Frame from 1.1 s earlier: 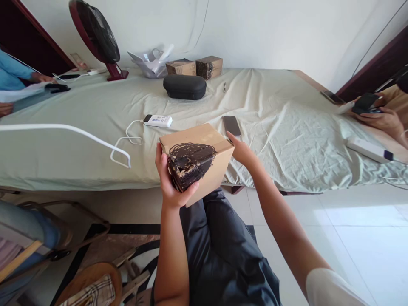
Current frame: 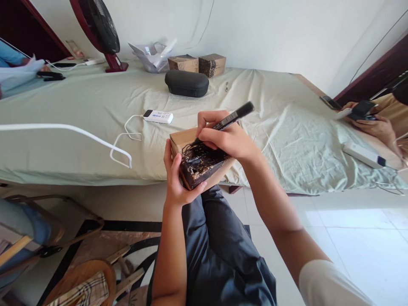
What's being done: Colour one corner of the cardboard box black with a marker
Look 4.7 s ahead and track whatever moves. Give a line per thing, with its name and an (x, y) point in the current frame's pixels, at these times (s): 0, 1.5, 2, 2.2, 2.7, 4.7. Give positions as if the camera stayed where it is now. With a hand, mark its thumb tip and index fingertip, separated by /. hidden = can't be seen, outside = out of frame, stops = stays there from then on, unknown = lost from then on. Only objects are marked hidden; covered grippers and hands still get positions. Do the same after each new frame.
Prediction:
cardboard box with a blackened corner: (200, 162) (178, 155) (180, 154) (180, 154) (183, 156) (187, 154)
black marker: (226, 121) (223, 141) (225, 141) (228, 141) (227, 145) (227, 145)
dark smartphone: (233, 126) (233, 126) (233, 126) (233, 126) (231, 123) (247, 172)
left hand: (205, 181)/(178, 156) (185, 180)/(142, 154) (184, 180)/(143, 153) (185, 178)/(144, 153) (188, 177)/(150, 153) (192, 173)/(155, 149)
right hand: (197, 135)/(210, 137) (214, 140)/(215, 136) (210, 137)/(214, 142) (212, 140)/(214, 142) (225, 133)/(236, 126) (248, 154)/(224, 158)

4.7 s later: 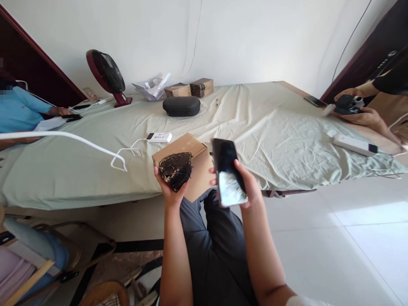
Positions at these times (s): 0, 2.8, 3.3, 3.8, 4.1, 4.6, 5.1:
cardboard box with a blackened corner: (183, 166) (205, 147) (214, 146) (214, 145) (205, 148) (207, 147) (200, 144)
left hand: (189, 182)/(156, 165) (199, 184)/(190, 170) (196, 186)/(191, 176) (198, 185)/(190, 172) (187, 185)/(173, 165) (184, 181)/(173, 163) (179, 172)/(171, 156)
right hand: (231, 158)/(211, 164) (227, 166)/(221, 152) (235, 163)/(227, 152) (239, 163)/(231, 150) (242, 161)/(235, 147) (243, 164)/(236, 151) (235, 169)/(232, 152)

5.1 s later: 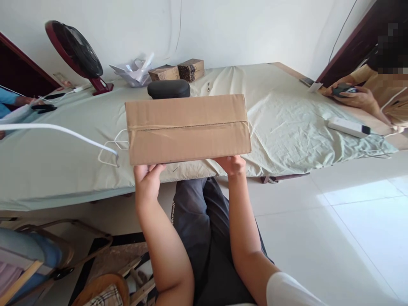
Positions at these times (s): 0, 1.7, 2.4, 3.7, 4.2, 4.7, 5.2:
cardboard box with a blackened corner: (188, 130) (186, 141) (182, 139) (209, 135) (205, 137) (209, 122) (196, 131)
left hand: (167, 162)/(155, 145) (193, 171)/(174, 152) unknown
right hand: (227, 156)/(224, 138) (213, 170)/(209, 143) (222, 156)/(222, 129) unknown

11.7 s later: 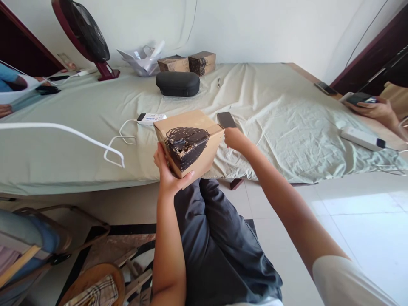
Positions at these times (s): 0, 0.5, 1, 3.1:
cardboard box with a blackened corner: (189, 144) (187, 146) (185, 146) (172, 144)
black marker: (225, 128) (204, 83) (204, 101) (223, 125)
left hand: (196, 173)/(157, 143) (196, 171)/(157, 142) (194, 171)/(157, 143) (184, 169)/(149, 146)
right hand: (219, 137)/(217, 135) (175, 90)/(173, 110) (170, 103)/(182, 114) (224, 125)/(218, 127)

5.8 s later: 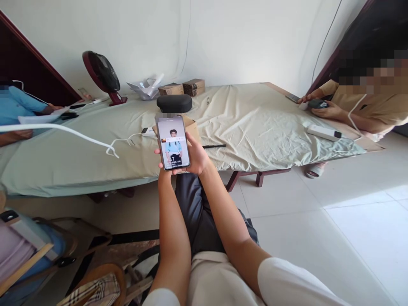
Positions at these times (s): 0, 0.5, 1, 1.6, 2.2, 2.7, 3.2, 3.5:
cardboard box with a blackened corner: hidden (178, 143) (173, 143) (172, 137) (183, 144) (194, 133) (192, 155) (191, 154)
dark smartphone: (173, 142) (216, 138) (213, 132) (208, 123) stops
right hand: (182, 131)/(159, 141) (227, 136)/(208, 136) unknown

